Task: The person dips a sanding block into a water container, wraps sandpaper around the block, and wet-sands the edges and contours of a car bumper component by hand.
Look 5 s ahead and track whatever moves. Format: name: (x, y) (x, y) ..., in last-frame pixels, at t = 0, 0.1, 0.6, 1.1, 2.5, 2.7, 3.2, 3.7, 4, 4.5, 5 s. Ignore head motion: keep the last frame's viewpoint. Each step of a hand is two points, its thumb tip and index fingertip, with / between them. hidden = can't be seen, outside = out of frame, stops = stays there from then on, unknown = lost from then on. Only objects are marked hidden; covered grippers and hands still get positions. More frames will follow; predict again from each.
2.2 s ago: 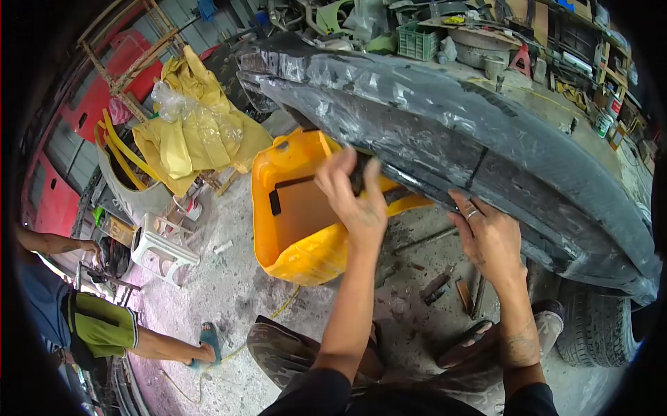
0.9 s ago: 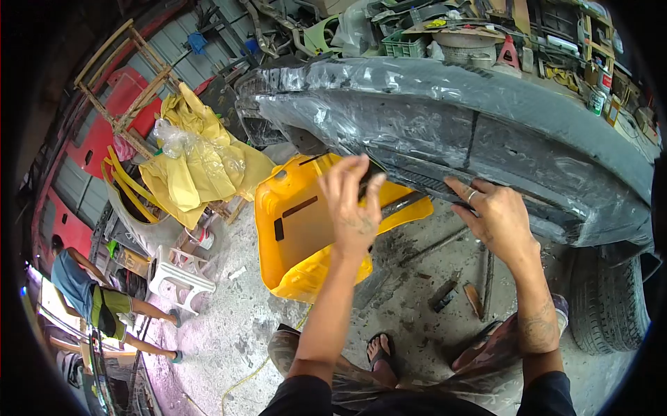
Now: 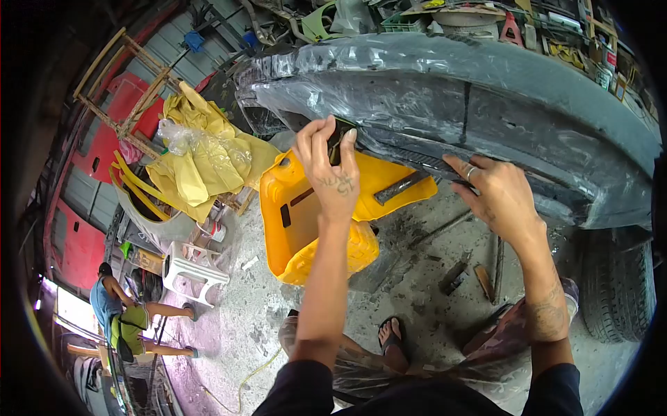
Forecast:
black sanding block wrapped in sandpaper: (338, 139) (364, 164) (333, 148) (303, 134) hidden hidden (398, 253) (295, 202) (310, 197) (340, 186) (379, 172)
left hand: (357, 138)/(343, 128) (368, 148)/(353, 137) (322, 214)/(319, 208) (323, 136)/(307, 124) (394, 212)/(393, 154) (387, 222)/(392, 165) (402, 259)/(400, 216) (306, 200)/(288, 170) (310, 210)/(307, 206) (305, 213)/(299, 206) (388, 156)/(373, 145)
right hand: (460, 185)/(451, 154) (460, 186)/(451, 155) (465, 186)/(453, 157) (465, 185)/(454, 158) (470, 186)/(458, 166) (469, 187)/(453, 161) stops

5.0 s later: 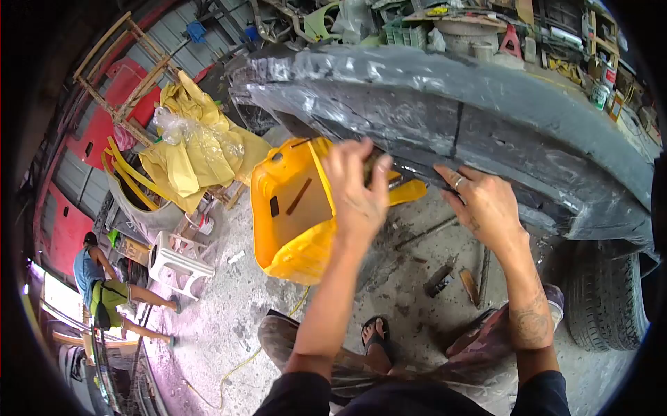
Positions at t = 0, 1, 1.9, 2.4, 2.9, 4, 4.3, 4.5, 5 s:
black sanding block wrapped in sandpaper: (370, 168) (378, 199) (400, 196) (380, 230) (391, 205) (363, 172) (360, 169) (366, 173) (377, 199)
left hand: (380, 154)/(366, 142) (382, 202)/(362, 155) (409, 193)/(395, 177) (390, 237)/(383, 212) (391, 217)/(385, 192) (376, 164)/(356, 149) (376, 160)/(356, 148) (376, 162)/(359, 144) (386, 202)/(359, 158)

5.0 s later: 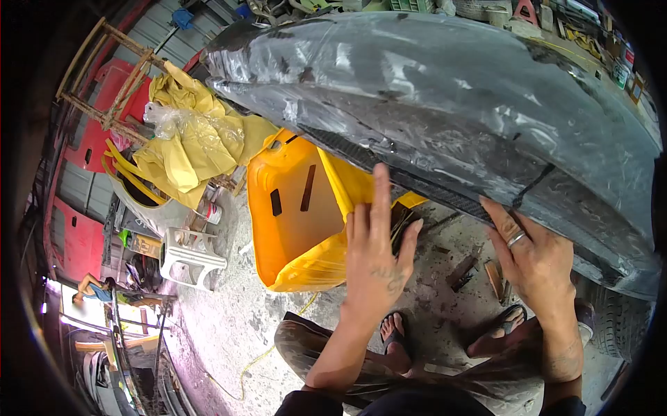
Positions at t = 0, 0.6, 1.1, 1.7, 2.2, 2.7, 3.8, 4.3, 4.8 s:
black sanding block wrapped in sandpaper: (401, 225) (392, 209) (385, 203) (408, 228) (380, 210) (386, 216) (363, 221) (391, 221) (385, 208)
left hand: (412, 223)/(375, 167) (402, 188)/(376, 170) (406, 181)/(383, 167) (422, 211)/(400, 189) (393, 190)/(363, 176) (402, 191)/(378, 181) (363, 202)/(336, 186) (400, 195)/(389, 190) (397, 197)/(386, 188)
right hand: (496, 228)/(487, 195) (495, 227)/(488, 193) (500, 230)/(491, 200) (507, 235)/(491, 200) (505, 231)/(492, 202) (507, 237)/(490, 203) (506, 235)/(489, 202) (505, 239)/(492, 205) (503, 243)/(488, 206)

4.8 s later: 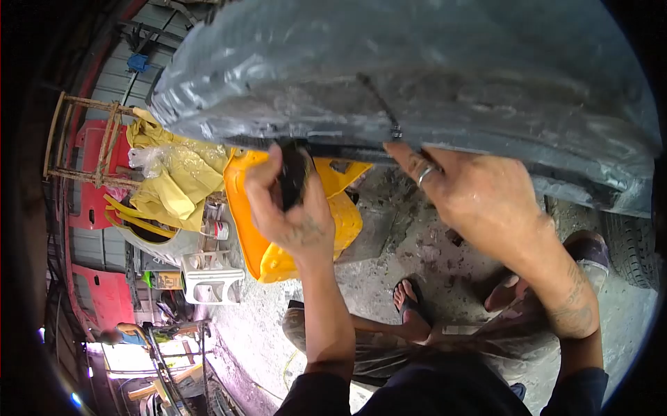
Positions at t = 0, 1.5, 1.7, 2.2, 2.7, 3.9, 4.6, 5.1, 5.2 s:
black sanding block wrapped in sandpaper: (293, 175) (287, 171) (296, 181) (286, 171) (292, 176) hidden (302, 176) (312, 176) (293, 181)
left hand: (306, 161)/(284, 157) (306, 156)/(284, 155) (307, 156)/(284, 155) (304, 158)/(282, 157) (299, 163)/(280, 158) (268, 198)/(264, 191) (288, 170)/(283, 146) (305, 179)/(301, 144) (304, 186)/(296, 148)

